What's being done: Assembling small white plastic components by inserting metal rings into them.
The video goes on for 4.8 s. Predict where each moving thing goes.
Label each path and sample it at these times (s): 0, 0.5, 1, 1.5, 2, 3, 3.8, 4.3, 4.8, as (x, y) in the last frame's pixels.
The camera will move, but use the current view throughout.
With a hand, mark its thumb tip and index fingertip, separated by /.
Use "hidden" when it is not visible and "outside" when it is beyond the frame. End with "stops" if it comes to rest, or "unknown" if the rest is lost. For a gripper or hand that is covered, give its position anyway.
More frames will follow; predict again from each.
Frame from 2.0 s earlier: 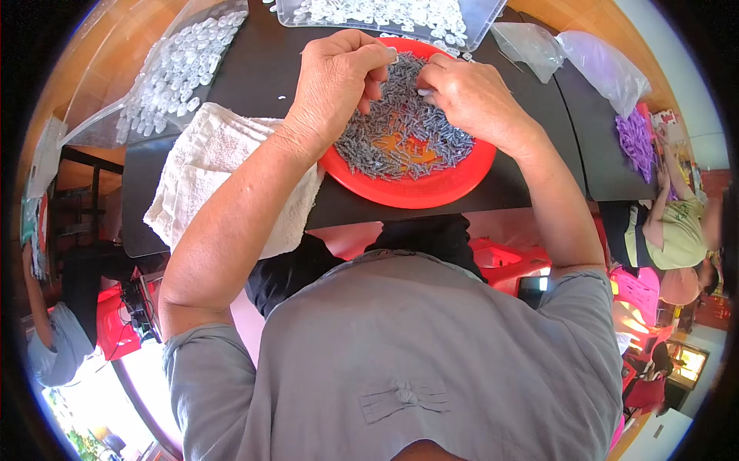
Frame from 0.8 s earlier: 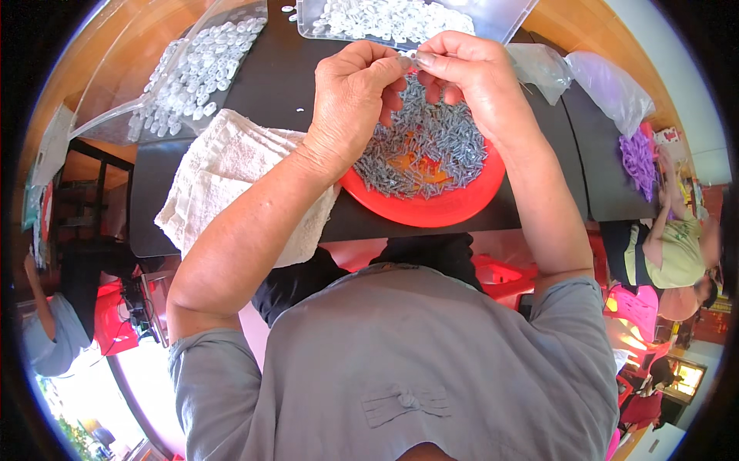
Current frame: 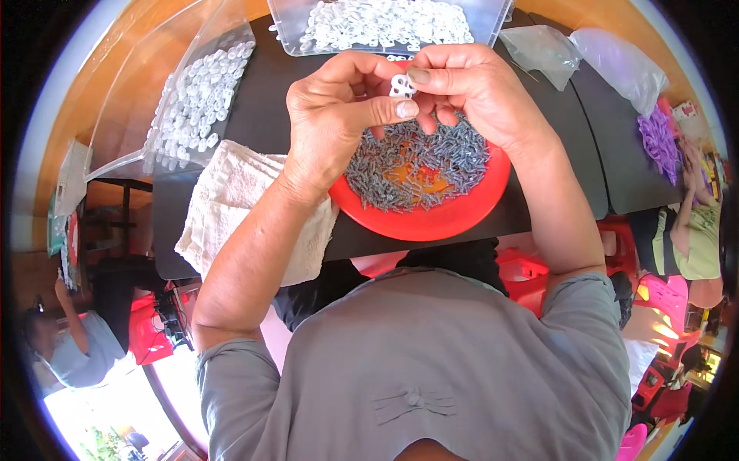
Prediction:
white oval two-hole plastic cap: (402, 84) (397, 90) (396, 100) (381, 76) hidden hidden hidden hidden hidden
small white slotted plastic insert: (401, 91) (396, 96) (396, 104) (381, 78) hidden hidden hidden hidden hidden
left hand: (414, 103)/(402, 75) (408, 106)/(401, 76) (410, 117)/(402, 99) (391, 90)/(380, 68) (127, 72)/(110, 68) (407, 54)/(408, 39) (446, 66)/(425, 53) (427, 44)/(428, 41) (376, 56)/(380, 47)
right hand: (414, 72)/(412, 94) (407, 73)/(406, 101) (408, 87)/(405, 109) (417, 58)/(410, 79) outside (606, 370)/(584, 371) (472, 332)/(463, 290) (414, 233)/(404, 221) (418, 80)/(415, 75)

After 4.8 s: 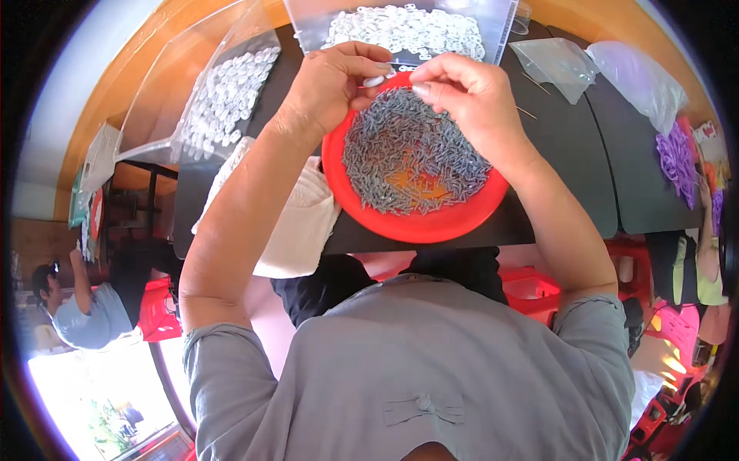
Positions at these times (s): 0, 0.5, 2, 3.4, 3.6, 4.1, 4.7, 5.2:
white oval two-hole plastic cap: (373, 81) (376, 108) (379, 148) stops
small white slotted plastic insert: hidden hidden (391, 91) (404, 90) (402, 89) (404, 91) stops
left hand: (382, 67)/(387, 59) (379, 91)/(382, 85) (384, 82)/(386, 89) (394, 89)/(406, 91) (396, 90)/(403, 93) (399, 94)/(401, 100) (395, 91)/(406, 95) (395, 91)/(405, 97)
right hand: (419, 90)/(417, 85) (390, 101)/(390, 92) (421, 123)/(414, 114) (418, 84)/(409, 79) (421, 82)/(414, 77) (419, 90)/(415, 86) (418, 89)/(413, 84) (415, 92)/(411, 90)

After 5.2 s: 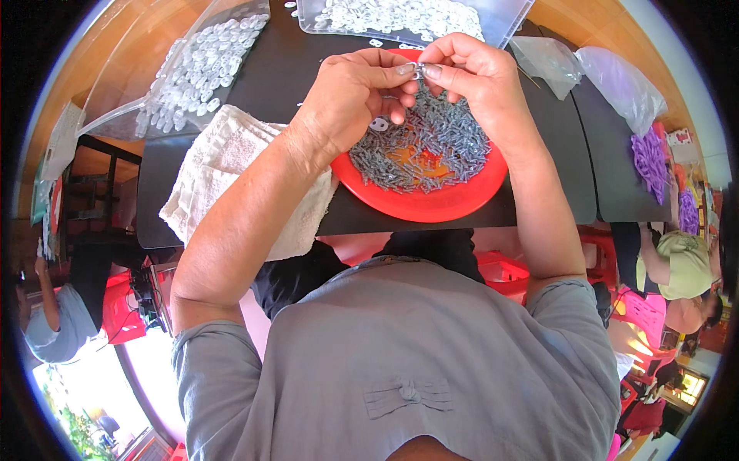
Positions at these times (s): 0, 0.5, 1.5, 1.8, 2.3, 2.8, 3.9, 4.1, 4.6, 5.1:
small white slotted plastic insert: (417, 71) (417, 69) (417, 72) (418, 68) (412, 67) (414, 70) (409, 76) (413, 66) (404, 57) (406, 61)
left hand: (405, 66)/(413, 74) (409, 70)/(411, 78) (410, 67)/(412, 78) (412, 68)/(413, 76) (409, 71)/(403, 71) (405, 77)/(400, 75) (402, 63)/(411, 69) (408, 64)/(412, 60) stops
right hand: (429, 70)/(423, 68) (434, 69)/(433, 63) (427, 66)/(418, 63) (424, 66)/(417, 69) (426, 62)/(417, 75) (425, 73)/(417, 78) (428, 70)/(425, 59) (438, 58)/(435, 54) (427, 61)/(429, 58) (421, 67)/(428, 65)

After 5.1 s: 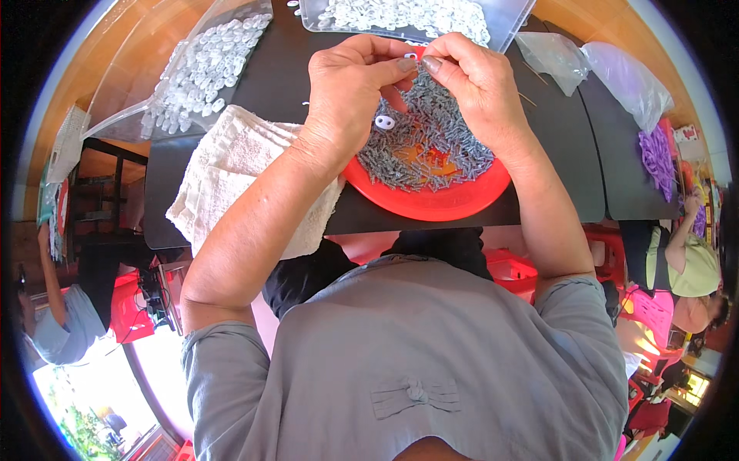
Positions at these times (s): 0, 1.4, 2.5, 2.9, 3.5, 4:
white oval two-hole plastic cap: (385, 122) (385, 122) (405, 82) (414, 65) (417, 48) (420, 34)
small white slotted plastic insert: (411, 58) (413, 65) (379, 42) (377, 36) (383, 35) (389, 35)
left hand: (410, 60)/(412, 55) (413, 67)/(406, 75) (379, 43)/(382, 53) (375, 36)/(385, 44) (348, 24)/(368, 22) (377, 37)/(392, 47)
right hand: (427, 64)/(433, 62) (432, 67)/(430, 60) (390, 117)/(395, 105) (415, 66)/(405, 65) (364, 72)/(358, 62) (426, 35)/(415, 33)

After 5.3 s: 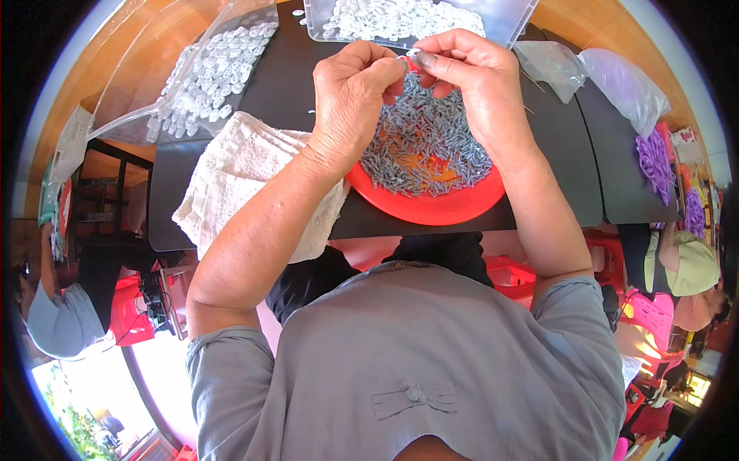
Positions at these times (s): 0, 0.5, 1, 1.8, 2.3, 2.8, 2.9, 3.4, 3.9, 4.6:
red plastic bowl of small gray parts: (427, 142) (427, 142) (427, 142) (427, 142) (427, 142) (427, 142) (427, 142) (421, 140) (432, 168) (480, 170)
white oval two-hole plastic cap: (413, 55) (427, 56) (429, 68) (425, 74) (420, 83) outside outside hidden hidden hidden
small white slotted plastic insert: (403, 59) (421, 61) (423, 73) (419, 79) (415, 86) outside outside hidden hidden hidden
left hand: (399, 63)/(401, 72) (425, 68)/(418, 59) (433, 87)/(422, 59) (433, 92)/(421, 67) (429, 98)/(419, 77) outside outside (368, 53)/(365, 49) (378, 55)/(373, 43) (425, 82)/(427, 46)
right hand: (426, 56)/(414, 50) (442, 53)/(429, 59) (441, 62)/(431, 81) (437, 66)/(429, 86) (432, 75)/(427, 93) (466, 41)/(451, 54) (465, 37)/(450, 49) (461, 71)/(474, 68) (503, 117)/(504, 106) (544, 128)/(545, 118)

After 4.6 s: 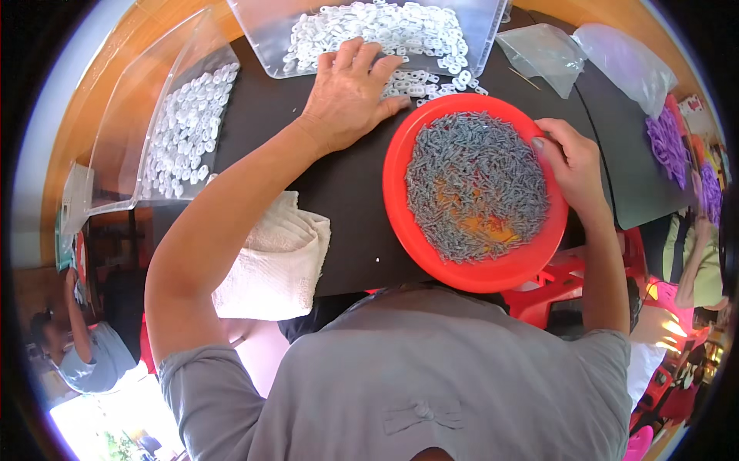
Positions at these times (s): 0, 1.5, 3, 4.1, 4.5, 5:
clear plastic bin of white slotted pieces: (372, 30) (372, 30) (372, 30) (384, 21) (372, 27) (362, 39)
handful of white slotted plastic pieces: (425, 85) (402, 82) (339, 39) hidden hidden hidden
left hand: (404, 103)/(400, 62) (397, 105)/(376, 63) (303, 68)/(298, 62) (293, 115)/(289, 102) (330, 110)/(330, 98) (357, 113)/(345, 102)
right hand: (543, 136)/(543, 124) (421, 94)/(423, 68) (383, 44)/(374, 35) outside (472, 18)/outside (471, 29)/(472, 9)

